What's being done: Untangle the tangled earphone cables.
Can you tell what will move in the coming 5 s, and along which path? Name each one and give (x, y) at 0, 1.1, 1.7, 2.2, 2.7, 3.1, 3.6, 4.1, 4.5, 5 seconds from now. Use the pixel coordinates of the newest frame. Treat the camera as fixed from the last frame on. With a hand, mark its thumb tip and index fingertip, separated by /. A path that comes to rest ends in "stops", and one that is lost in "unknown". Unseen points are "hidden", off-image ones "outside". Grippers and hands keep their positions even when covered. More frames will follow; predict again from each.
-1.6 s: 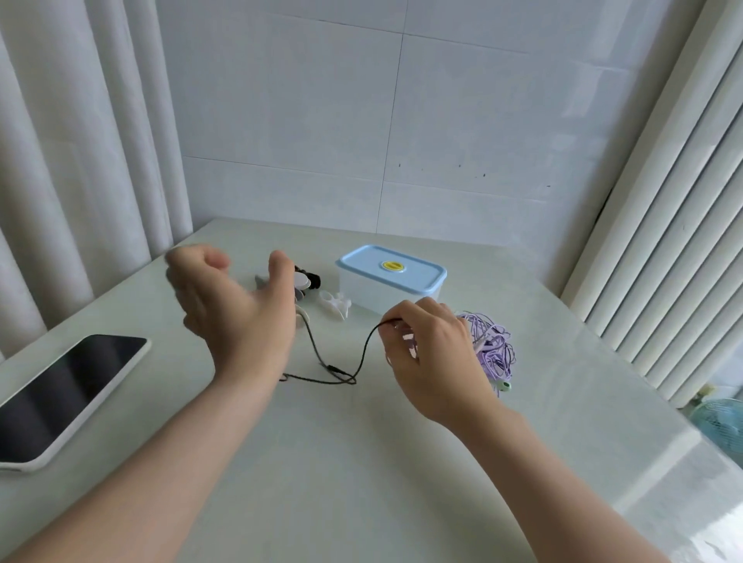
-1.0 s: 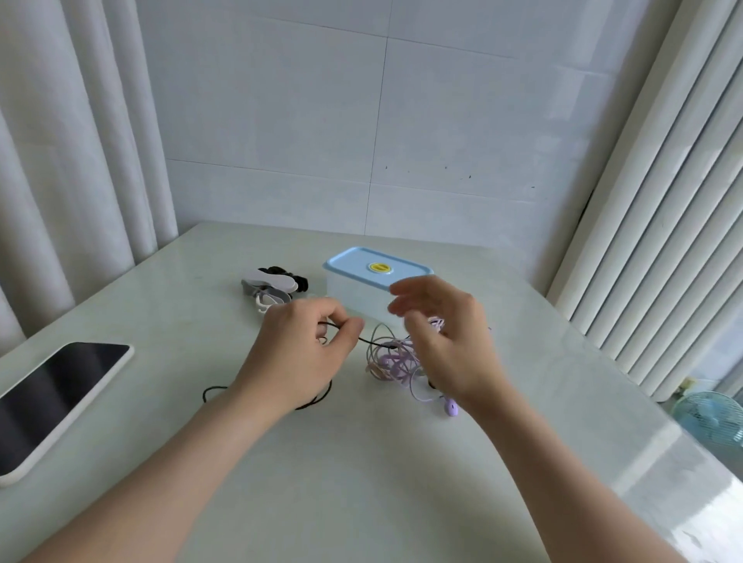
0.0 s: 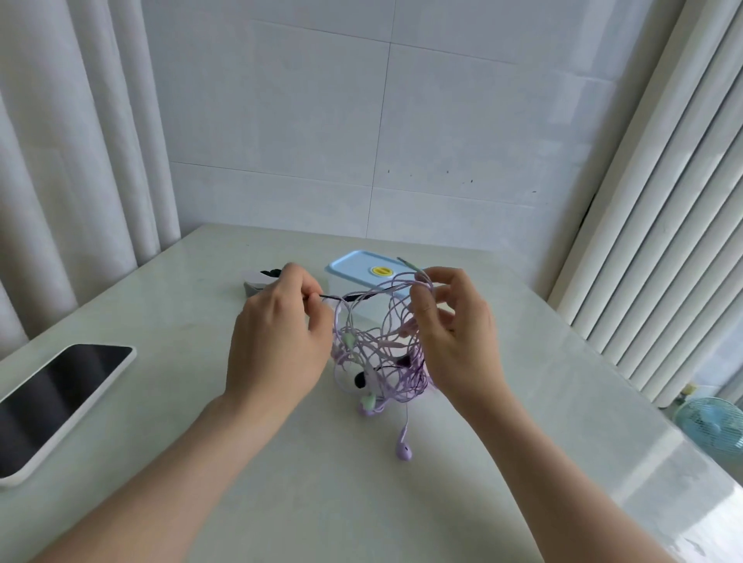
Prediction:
tangled bunch of purple, green and black earphones: (381, 348) (384, 352) (373, 370) (376, 361) (379, 360) (367, 369) (377, 364) (367, 365) stops
left hand: (308, 298)/(309, 300) (347, 302)/(354, 308) (364, 319)/(369, 307) (341, 310)/(339, 308) (324, 307)/(331, 306) (342, 324)/(355, 327) (333, 316)/(333, 299) (316, 305)/(296, 286) (316, 301)/(294, 281) (322, 296)/(319, 297)
right hand: (420, 287)/(419, 285) (429, 288)/(402, 308) (377, 302)/(370, 312) (424, 288)/(407, 296) (472, 301)/(463, 280) (397, 304)/(373, 317) (459, 263)/(427, 276) (398, 296)/(417, 287) (432, 274)/(417, 290) (436, 283)/(462, 277)

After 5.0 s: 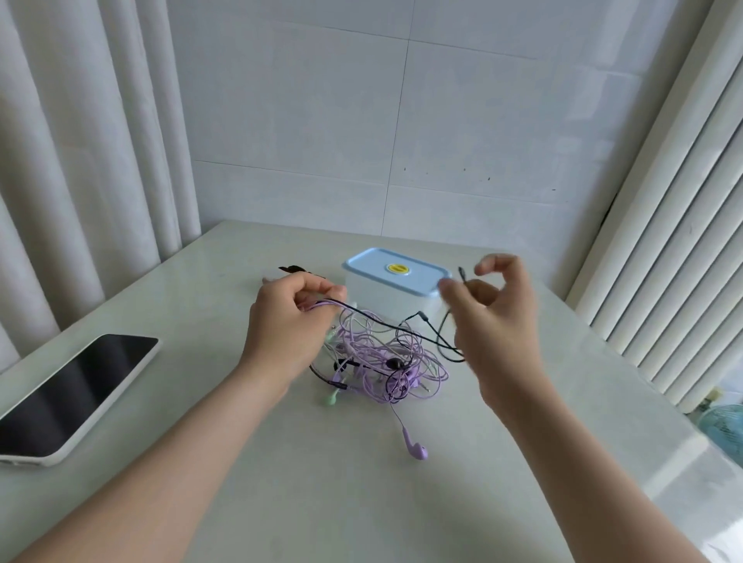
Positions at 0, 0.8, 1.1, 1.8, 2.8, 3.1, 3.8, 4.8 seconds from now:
tangled bunch of purple, green and black earphones: (383, 360) (355, 361) (357, 363) (373, 362) (356, 334) (375, 341) (393, 346) (385, 340)
left hand: (340, 292)/(337, 293) (310, 307)/(323, 298) (320, 304)/(327, 311) (384, 349)/(368, 351) (346, 321)/(357, 308) (376, 345)/(372, 323) (370, 311)/(364, 334) (383, 358)/(356, 345)
right hand: (454, 280)/(480, 275) (485, 307)/(497, 342) (497, 342)/(502, 355) (429, 367)/(392, 327) (419, 310)/(406, 318) (463, 291)/(442, 295) (464, 315)/(443, 291) (407, 314)/(407, 319)

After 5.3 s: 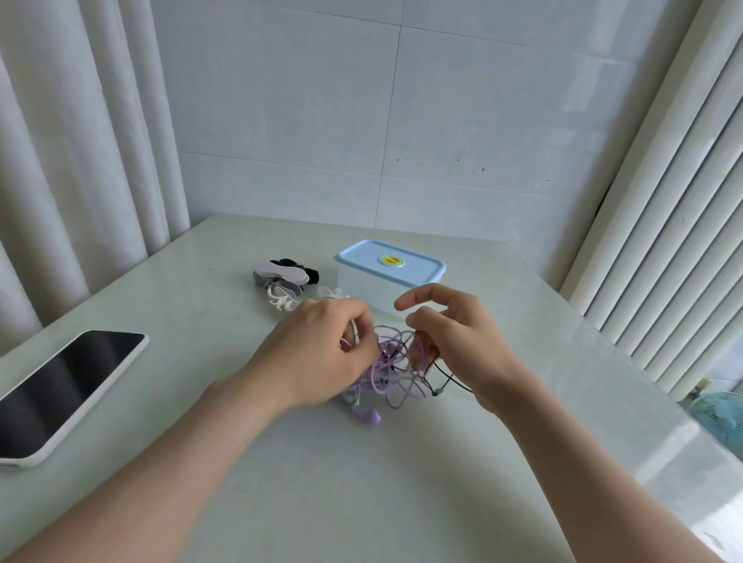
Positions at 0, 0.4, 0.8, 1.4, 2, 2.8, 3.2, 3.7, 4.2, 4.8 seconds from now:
tangled bunch of purple, green and black earphones: (389, 362) (395, 375) (385, 349) (370, 327) (375, 334) (368, 336) (375, 343) (369, 338) (358, 325) (372, 331)
left hand: (377, 333)/(360, 342) (386, 364)/(386, 351) (373, 339)/(353, 332) (361, 293)/(360, 285) (360, 313)/(383, 297) (337, 273)/(340, 286) (368, 301)/(385, 307) (350, 297)/(364, 300) (339, 275)/(340, 270) (337, 316)/(367, 315)
right hand: (415, 321)/(399, 315) (396, 326)/(399, 321) (403, 324)/(401, 320) (403, 301)/(391, 321) (406, 300)/(389, 291) (411, 306)/(422, 329) (396, 308)/(393, 320) (399, 306)/(389, 317) (402, 285)/(392, 306) (434, 279)/(421, 297)

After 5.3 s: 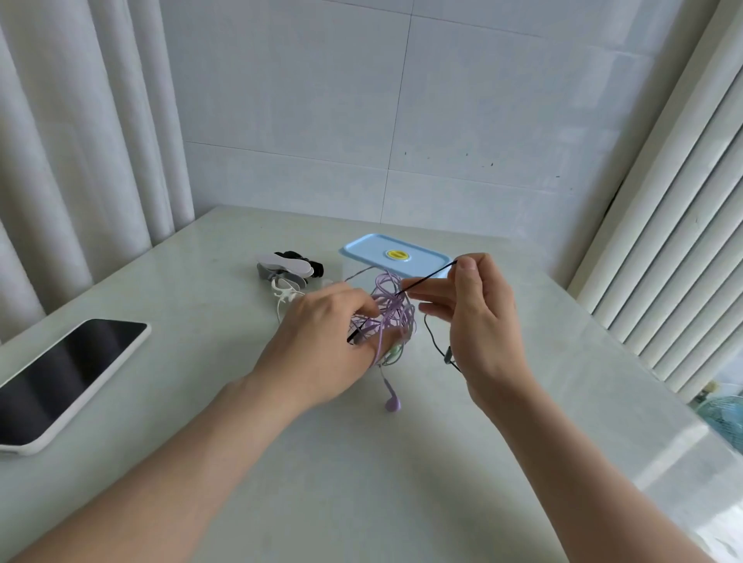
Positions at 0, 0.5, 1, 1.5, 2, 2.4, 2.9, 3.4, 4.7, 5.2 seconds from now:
tangled bunch of purple, green and black earphones: (389, 316) (415, 329) (384, 344) (375, 350) (371, 349) (369, 350) (370, 345) (371, 346) (367, 346) (372, 350)
left hand: (396, 331)/(378, 316) (396, 315)/(388, 334) (368, 333)/(365, 315) (374, 327)/(372, 322) (355, 351)/(364, 316) (356, 354)/(356, 314) (356, 329)/(338, 325) (364, 353)/(357, 331) (367, 312)/(369, 320) (377, 317)/(376, 330)
right hand: (472, 260)/(449, 281) (486, 282)/(477, 284) (473, 308)/(448, 295) (389, 320)/(377, 314) (402, 331)/(375, 330) (379, 338)/(378, 338) (386, 343)/(392, 343) (388, 350)/(377, 341) (379, 336)/(381, 327) (379, 316)/(385, 331)

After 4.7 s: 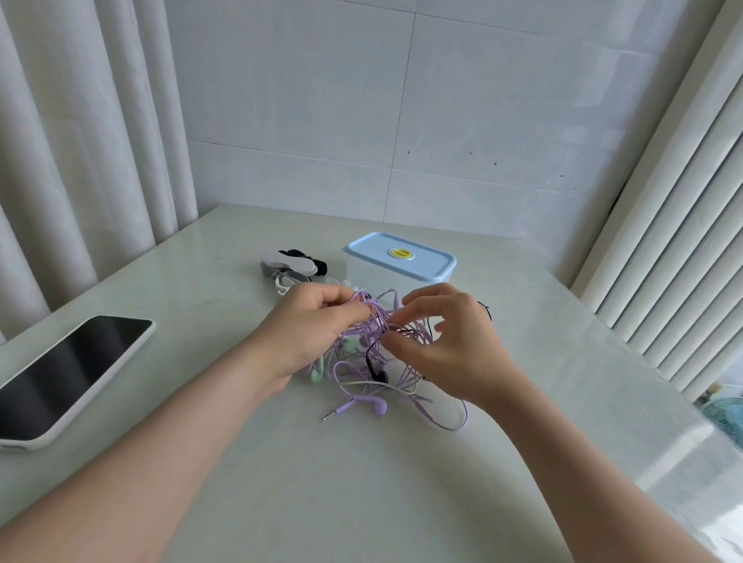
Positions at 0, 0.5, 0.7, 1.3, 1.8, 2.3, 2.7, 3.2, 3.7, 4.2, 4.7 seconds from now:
tangled bunch of purple, green and black earphones: (371, 344) (377, 348) (379, 346) (379, 344) (380, 350) (371, 354) (378, 356) (378, 341) (378, 349) (387, 347) (380, 353)
left hand: (372, 310)/(373, 318) (382, 314)/(380, 328) (378, 302)/(373, 322) (369, 286)/(367, 314) (383, 295)/(355, 319) (369, 309)/(348, 333) (362, 324)/(381, 323) (353, 300)/(346, 286) (348, 312)/(367, 326) (365, 348)/(363, 342) (379, 322)/(379, 330)
right hand: (383, 333)/(386, 325) (383, 314)/(390, 328) (394, 316)/(396, 327) (396, 301)/(395, 310) (404, 317)/(398, 316) (383, 342)/(396, 346) (384, 312)/(387, 331) (419, 304)/(393, 293) (404, 336)/(390, 338) (407, 311)/(411, 331) (405, 324)/(392, 318)

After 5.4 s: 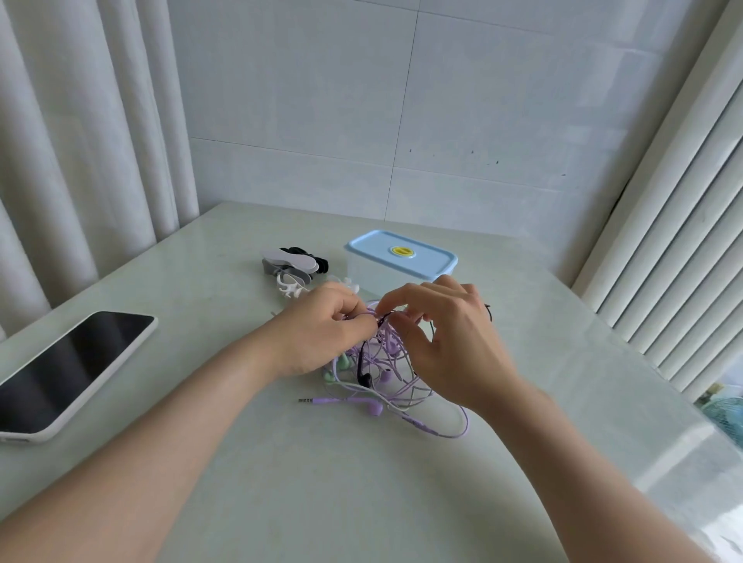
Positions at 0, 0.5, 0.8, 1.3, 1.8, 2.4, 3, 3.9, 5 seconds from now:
tangled bunch of purple, green and black earphones: (381, 354) (376, 357) (397, 351) (385, 357) (380, 358) (388, 348) (392, 358) (372, 344) (388, 344)
left hand: (378, 324)/(352, 340) (381, 348)/(372, 342) (386, 344)/(377, 334) (396, 329)/(390, 332) (390, 321)/(390, 324) (417, 326)/(394, 310) (379, 303)/(394, 292) (351, 311)/(357, 303) (353, 303)/(387, 311)
right hand: (391, 315)/(379, 310) (393, 324)/(382, 325) (406, 299)/(397, 304) (412, 318)/(382, 312) (390, 311)/(382, 308) (423, 290)/(426, 287) (418, 291)/(416, 282) (402, 314)/(396, 305) (461, 264)/(442, 273)

